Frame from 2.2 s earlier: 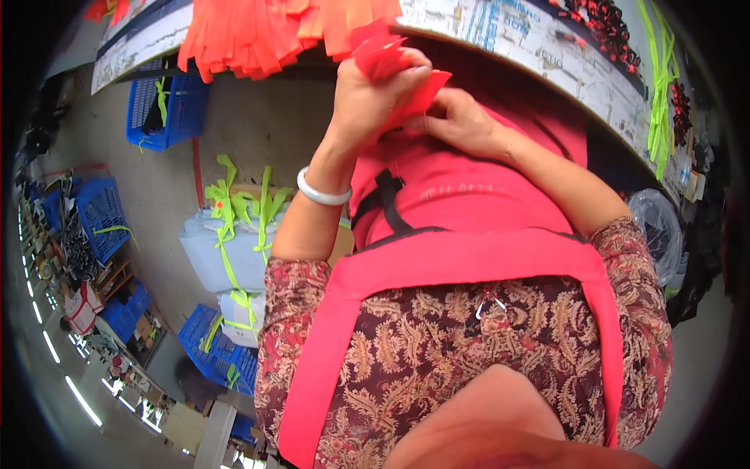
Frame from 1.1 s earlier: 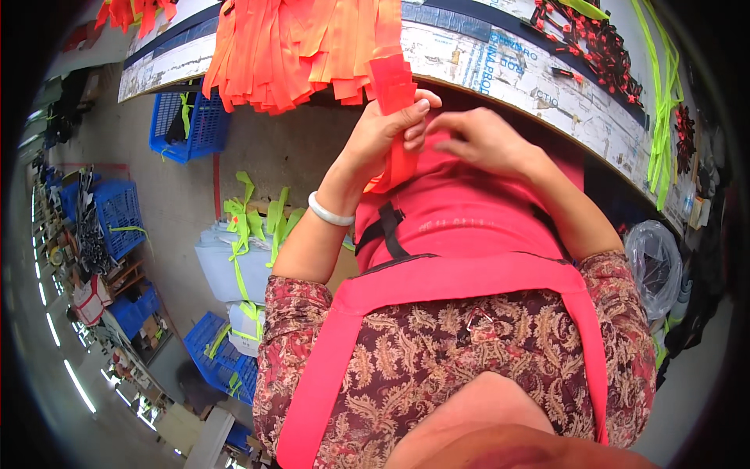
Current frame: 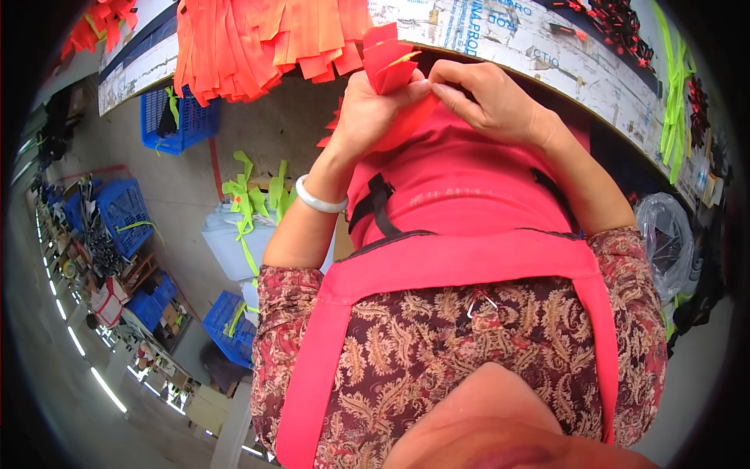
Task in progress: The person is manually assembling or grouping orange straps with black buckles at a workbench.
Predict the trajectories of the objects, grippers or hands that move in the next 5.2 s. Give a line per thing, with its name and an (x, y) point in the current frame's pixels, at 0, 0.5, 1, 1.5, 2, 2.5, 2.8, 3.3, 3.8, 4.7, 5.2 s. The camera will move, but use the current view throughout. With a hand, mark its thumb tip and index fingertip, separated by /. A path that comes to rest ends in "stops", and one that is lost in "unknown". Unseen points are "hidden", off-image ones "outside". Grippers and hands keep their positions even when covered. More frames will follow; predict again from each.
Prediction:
bundle of orange straps: (389, 70) (440, 114) (395, 71) (411, 75) (423, 81) (414, 78) (384, 73) (370, 76) (374, 78) (378, 77) (389, 80)
orange strap: (410, 117) (414, 117) (418, 118) (437, 105) (443, 109) (439, 106) (427, 86) (431, 121) (419, 132) (417, 131) (422, 121)
black buckle pull tab: hidden hidden (467, 106) (479, 107) (480, 109) (460, 111) (454, 110) (425, 120) (436, 126) (435, 127) (439, 91)
black buckle pull tab: hidden hidden (494, 127) (498, 127) (495, 129) (492, 132) (489, 127) (487, 94) (488, 113) (484, 111) (476, 109)
left hand: (426, 89)/(423, 83) (454, 105)/(454, 95) (429, 79)/(434, 80) (442, 85)/(445, 80) (450, 91)/(452, 85) (442, 86)/(443, 79) (428, 83)/(430, 76) (414, 87)/(423, 80) (417, 93)/(424, 85) (420, 94)/(425, 87) (426, 98)/(424, 88)
right hand: (436, 93)/(439, 87) (428, 102)/(423, 113) (463, 77)/(444, 81) (465, 77)/(459, 84) (462, 74)/(455, 78) (454, 75)/(454, 90) (454, 79)/(444, 74) (448, 100)/(445, 97) (446, 105)/(447, 103) (442, 102)/(439, 101) (441, 92)/(434, 81)

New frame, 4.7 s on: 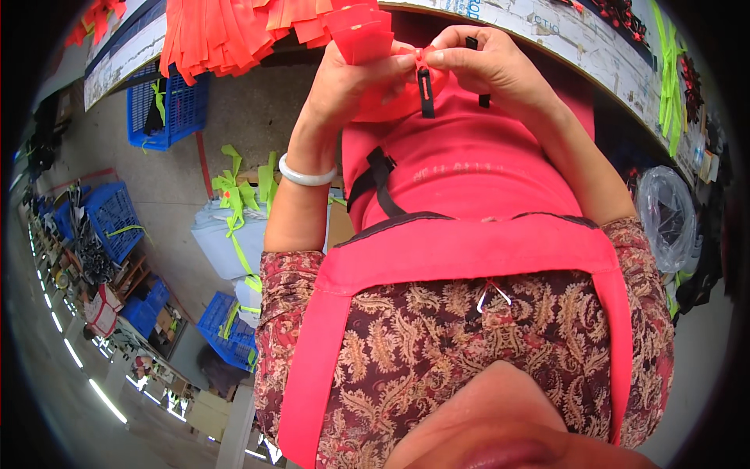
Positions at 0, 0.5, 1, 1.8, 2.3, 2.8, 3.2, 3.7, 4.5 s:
bundle of orange straps: (362, 42) (374, 45) (380, 58) (387, 71) (384, 68) (377, 42) (447, 80) (454, 74) (403, 18)
orange strap: (407, 96) (411, 85) (406, 89) (400, 105) (398, 104) (406, 99) (473, 76) (481, 67) (443, 90)
black buckle pull tab: (425, 91) (429, 51) (439, 88) (420, 100) (417, 96) (437, 87) (470, 47) (473, 34) (433, 70)
black buckle pull tab: (478, 73) (470, 70) (461, 67) (458, 67) (456, 65) hidden hidden hidden hidden
left hand: (408, 57)/(413, 52) (415, 62)/(412, 52) (405, 66)/(412, 53) (413, 71)/(418, 60) (408, 70)/(413, 60) (421, 58)/(425, 55) (468, 34)/(480, 34) (469, 24)/(477, 26) (451, 33)/(450, 32)
right hand: (433, 63)/(429, 65) (430, 51)/(423, 42) (421, 70)/(418, 51) (422, 70)/(420, 56) (416, 70)/(415, 55) (439, 60)/(440, 62) (485, 18)/(489, 24) (481, 10)/(484, 14) (453, 50)/(453, 48)

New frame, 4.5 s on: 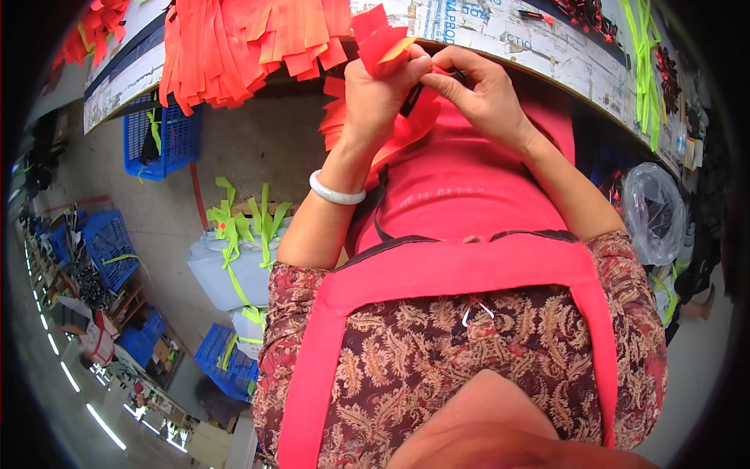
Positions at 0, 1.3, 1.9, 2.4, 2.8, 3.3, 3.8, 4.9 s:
bundle of orange straps: (382, 52) (347, 54) (226, 104) (285, 61) (344, 54) (362, 79) (370, 90) (297, 79)
orange strap: (422, 117) (401, 115) (320, 13) outside hidden hidden hidden hidden
orange strap: hidden hidden hidden hidden hidden hidden (389, 74) (501, 107)
black buckle pull tab: (411, 98) (391, 97) (323, 50) hidden hidden hidden hidden hidden
left hand: (426, 62)/(425, 62) (395, 57)/(397, 55) (249, 73)/(251, 67) (316, 45)/(327, 40) (380, 57)/(392, 59) (402, 95)/(406, 97) (357, 61)/(403, 87) (338, 71)/(352, 70)
right hand: (428, 78)/(429, 76) (402, 70)/(408, 71) (322, 9)/(332, 15) (357, 115)/(338, 95) (403, 69)/(400, 66) (377, 59)/(370, 38) (399, 68)/(401, 66) (655, 52)/(637, 37)

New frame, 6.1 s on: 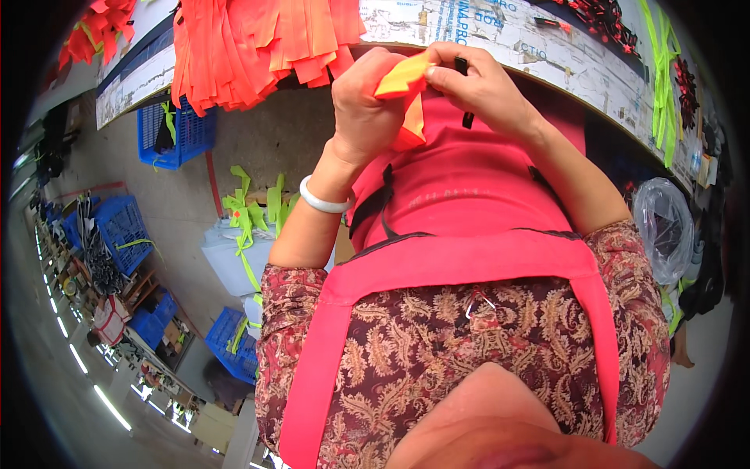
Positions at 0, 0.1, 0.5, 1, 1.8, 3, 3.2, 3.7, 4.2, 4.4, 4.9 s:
bundle of orange straps: (401, 80) (398, 80) (404, 82) (411, 72) (330, 58) (408, 52) (412, 51) (412, 64) (421, 69) (413, 60) (376, 50)
orange strap: (414, 120) (412, 122) (415, 123) (414, 128) (404, 110) (464, 78) (440, 82) stops
black buckle pull tab: (461, 67) (461, 67) (455, 62) (444, 76) (427, 39) (497, 98) (459, 117) (462, 97) (480, 98) (474, 98) (450, 83)
black buckle pull tab: (468, 118) (466, 119) (462, 116) (471, 112) (485, 106) (492, 128) (493, 132) (497, 122) (479, 129) (479, 128) (473, 133)
left hand: (422, 75)/(412, 65) (420, 74)/(410, 68) (428, 69)/(424, 66) (433, 86)/(436, 74) (362, 54)/(374, 57) (444, 60)/(454, 56) (442, 63)/(452, 58) (439, 68)/(445, 64) (439, 72)/(449, 72) (438, 72)/(448, 74) (418, 59)/(421, 59)
right hand: (428, 72)/(426, 75) (429, 74)/(426, 78) (421, 71)/(421, 82) (426, 86)/(415, 72) (468, 36)/(447, 38) (478, 53)/(457, 56) (460, 76)/(447, 72) (464, 66)/(452, 61) (463, 59)/(448, 58) (457, 62)/(449, 62) (467, 93)/(465, 61)

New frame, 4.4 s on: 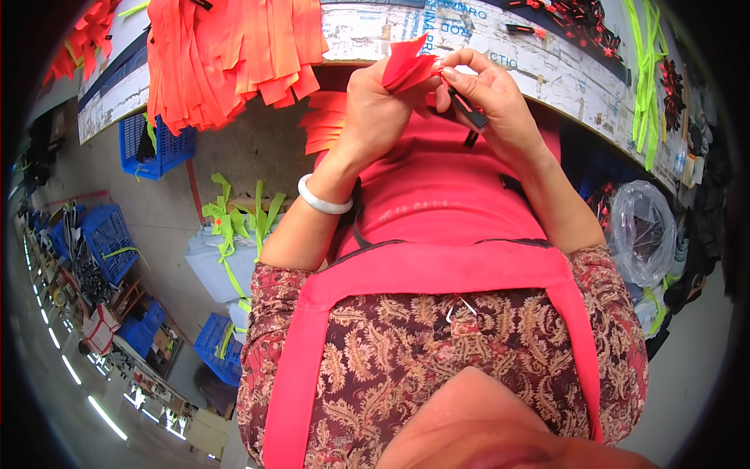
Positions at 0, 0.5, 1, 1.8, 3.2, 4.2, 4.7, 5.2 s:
bundle of orange straps: (405, 68) (367, 57) (356, 61) (357, 76) (378, 93) (380, 84) (396, 77) (432, 112)
orange strap: (430, 91) (434, 90) (423, 95) (417, 103) (410, 97) (410, 93) (432, 88) (451, 107)
black buckle pull tab: (466, 108) (442, 92) (433, 75) (419, 133) (424, 135) (421, 130) (446, 120) (467, 95)
left hand: (430, 81)/(441, 83) (410, 67)/(414, 67) (399, 70)/(409, 66) (400, 94)/(407, 94) (409, 107)/(416, 98) (408, 105)/(415, 100) (435, 97)/(440, 91) (448, 79)/(459, 83)
right hand: (451, 71)/(441, 71) (459, 102)/(458, 69) (444, 83)/(440, 89) (431, 107)/(426, 105) (416, 111)/(418, 97) (412, 113)/(416, 96) (447, 93)/(444, 86) (465, 70)/(467, 75)

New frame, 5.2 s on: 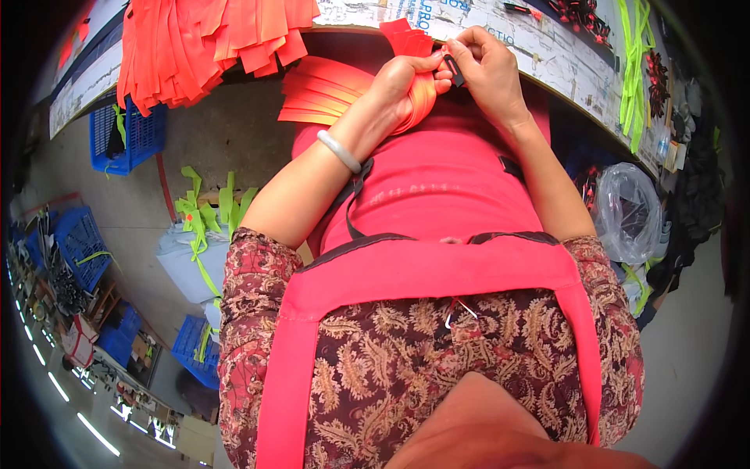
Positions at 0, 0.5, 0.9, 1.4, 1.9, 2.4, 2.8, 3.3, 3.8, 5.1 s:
bundle of orange straps: (415, 88) (416, 77) (407, 43) (386, 37) (385, 47) (387, 49) (403, 49) (403, 53) (402, 48) (389, 49)
orange strap: (436, 82) (458, 69) (429, 88) (433, 71) (442, 48) (442, 68) (451, 84) (451, 80) (453, 81) (444, 86)
black buckle pull tab: (454, 70) (472, 48) (431, 89) (429, 86) (426, 82) (439, 87) (435, 98) (439, 87) (446, 96) (423, 95)
left hand: (433, 54)/(445, 58) (441, 49)/(445, 52) (442, 62)/(440, 58) (427, 45)/(426, 44) (417, 58)/(422, 56) (430, 75)/(428, 70) (439, 72)/(439, 70) (435, 72)/(438, 63) (437, 68)/(439, 62) (427, 64)/(430, 57)
right hand: (454, 44)/(456, 49) (453, 40)/(454, 49) (442, 75)/(445, 74) (419, 95)/(415, 83) (436, 70)/(425, 59) (454, 52)/(447, 55) (460, 59)/(449, 65) (459, 59)/(453, 60) (456, 63)/(448, 52) (451, 76)/(447, 80)

